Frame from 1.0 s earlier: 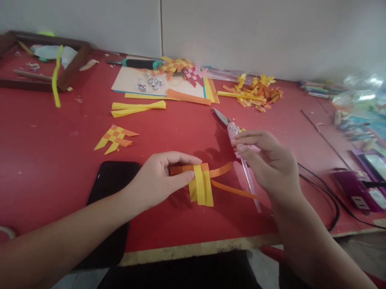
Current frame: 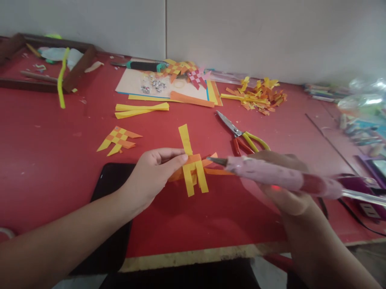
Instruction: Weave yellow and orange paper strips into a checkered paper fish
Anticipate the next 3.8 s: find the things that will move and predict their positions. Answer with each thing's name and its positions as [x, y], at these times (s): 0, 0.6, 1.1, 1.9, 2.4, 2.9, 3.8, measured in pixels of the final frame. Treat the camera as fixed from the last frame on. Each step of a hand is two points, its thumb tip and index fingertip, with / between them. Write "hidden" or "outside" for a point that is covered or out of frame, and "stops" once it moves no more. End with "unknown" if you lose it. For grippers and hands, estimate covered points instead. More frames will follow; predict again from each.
yellow and orange woven paper strips: [194, 167] [194, 168] [194, 168] [193, 169] [193, 172] [193, 167] [202, 190]
pink hot glue gun: [274, 174] [249, 173] [248, 173] [247, 172] [245, 173] [241, 165] [235, 150]
left hand: [189, 153]/[187, 153] [191, 156]/[190, 155] [192, 157]/[192, 156] [193, 157]/[193, 156] [193, 163]/[195, 160] [190, 154]/[189, 153] [202, 177]/[204, 165]
right hand: [253, 179]/[243, 168] [244, 179]/[243, 177] [244, 179]/[244, 179] stops

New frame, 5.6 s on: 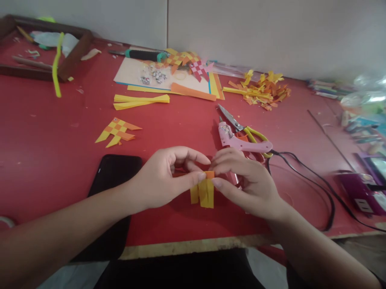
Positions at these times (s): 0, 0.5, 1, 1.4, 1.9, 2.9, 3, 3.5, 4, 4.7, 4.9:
yellow and orange woven paper strips: [203, 185] [205, 174] [208, 172] [206, 171] [207, 174] [201, 168] [201, 170] [202, 173] [201, 175] [201, 178] [201, 180]
left hand: [208, 173]/[206, 164] [203, 177]/[204, 182] [200, 173]/[206, 176] [197, 171]/[199, 184] [203, 172]/[202, 157] [198, 161]/[200, 152] [198, 162]/[199, 153] [200, 165]/[204, 159] [204, 171]/[203, 162] [202, 176]/[205, 167] [200, 177]/[207, 170]
right hand: [212, 179]/[212, 178] [218, 172]/[217, 177] [228, 172]/[225, 181] [222, 174]/[223, 174] [223, 171]/[221, 175] [204, 189]/[208, 158] [204, 187]/[207, 160] [212, 174]/[210, 167] [212, 172]/[209, 170] [209, 181]/[207, 173] [210, 179]/[208, 173]

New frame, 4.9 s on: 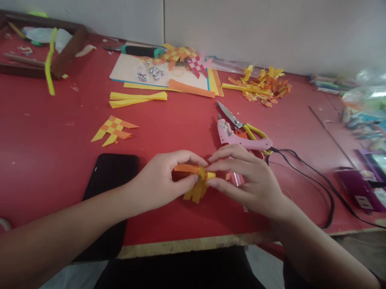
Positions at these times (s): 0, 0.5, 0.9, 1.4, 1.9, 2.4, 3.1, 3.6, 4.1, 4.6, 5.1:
yellow and orange woven paper strips: [199, 179] [198, 177] [200, 177] [204, 158] [203, 162] [208, 165] [206, 158] [206, 156] [208, 166] [212, 178] [210, 174]
left hand: [198, 176]/[205, 168] [202, 174]/[198, 170] [200, 174]/[203, 163] [197, 153]/[187, 150] [203, 163]/[187, 150] [205, 172]/[197, 169] [202, 159]/[200, 163] [206, 163]/[203, 164] [205, 180]/[201, 166] [207, 185]/[208, 162] [207, 177]/[210, 161]
right hand: [208, 177]/[207, 172] [210, 173]/[209, 175] [214, 176]/[217, 170] [211, 176]/[219, 140] [213, 166]/[221, 143] [224, 156]/[231, 143] [225, 155]/[226, 156] [203, 182]/[202, 183] [222, 168]/[222, 155] [224, 159]/[246, 128] [225, 174]/[225, 173]

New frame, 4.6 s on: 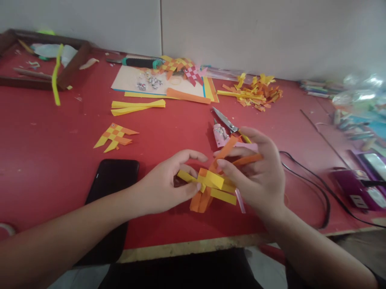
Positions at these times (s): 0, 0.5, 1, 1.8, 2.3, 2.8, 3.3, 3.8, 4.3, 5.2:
yellow and orange woven paper strips: [209, 181] [206, 176] [208, 168] [199, 173] [198, 179] [203, 170] [205, 171] stops
left hand: [204, 187]/[205, 165] [204, 180]/[206, 164] [203, 169]/[201, 154] [204, 175]/[195, 157] [200, 184]/[199, 146] [204, 176]/[180, 129] [200, 171]/[196, 144] [204, 175]/[198, 147] [206, 174]/[198, 150] [208, 176]/[203, 161]
right hand: [219, 162]/[238, 133] [221, 176]/[219, 175] [214, 177]/[210, 176] [238, 180]/[230, 164] [213, 181]/[205, 173] [213, 168]/[212, 167] [219, 171]/[215, 172] [219, 174]/[216, 174] [214, 173]/[214, 175] [213, 176]/[215, 178]

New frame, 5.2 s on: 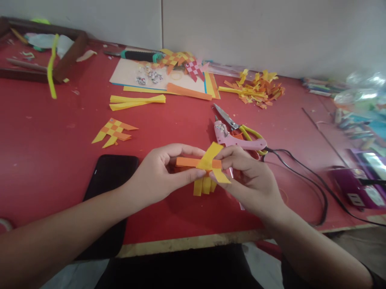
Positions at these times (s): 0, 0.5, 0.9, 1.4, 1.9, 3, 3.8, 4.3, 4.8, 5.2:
yellow and orange woven paper strips: [206, 169] [206, 181] [206, 180] [206, 179] [203, 169] [207, 169] [202, 159] [195, 147] [189, 143] [190, 145]
pink hot glue gun: [232, 141] [232, 141] [232, 141] [232, 141] [232, 141] [232, 141] [232, 141] [230, 140] [249, 168] [236, 165]
left hand: [209, 173]/[204, 157] [210, 186]/[209, 160] [211, 182]/[208, 160] [209, 177]/[204, 159] [201, 164]/[197, 153] [204, 168]/[196, 155] [191, 154]/[189, 146] [183, 143]/[180, 137] [182, 141]/[175, 136] [184, 145]/[178, 139]
right hand: [213, 172]/[215, 174] [207, 178]/[210, 181] [208, 173]/[210, 175] [208, 170]/[214, 171] [208, 175]/[210, 175] [217, 168]/[221, 172] [245, 145]/[239, 139] [247, 148]/[235, 132] [233, 166]/[232, 158] [232, 166]/[229, 161]

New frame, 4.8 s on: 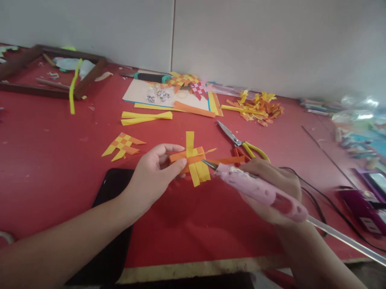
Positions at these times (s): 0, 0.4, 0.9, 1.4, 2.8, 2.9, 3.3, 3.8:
pink hot glue gun: [256, 189] [244, 186] [243, 186] [244, 187] [247, 180] stops
right hand: [239, 184]/[238, 177] [238, 185]/[236, 179] [239, 186]/[236, 181] [239, 185]/[238, 183] [243, 182]/[242, 180] [242, 182]/[243, 181] [243, 182]/[244, 183] [242, 182]/[245, 185]

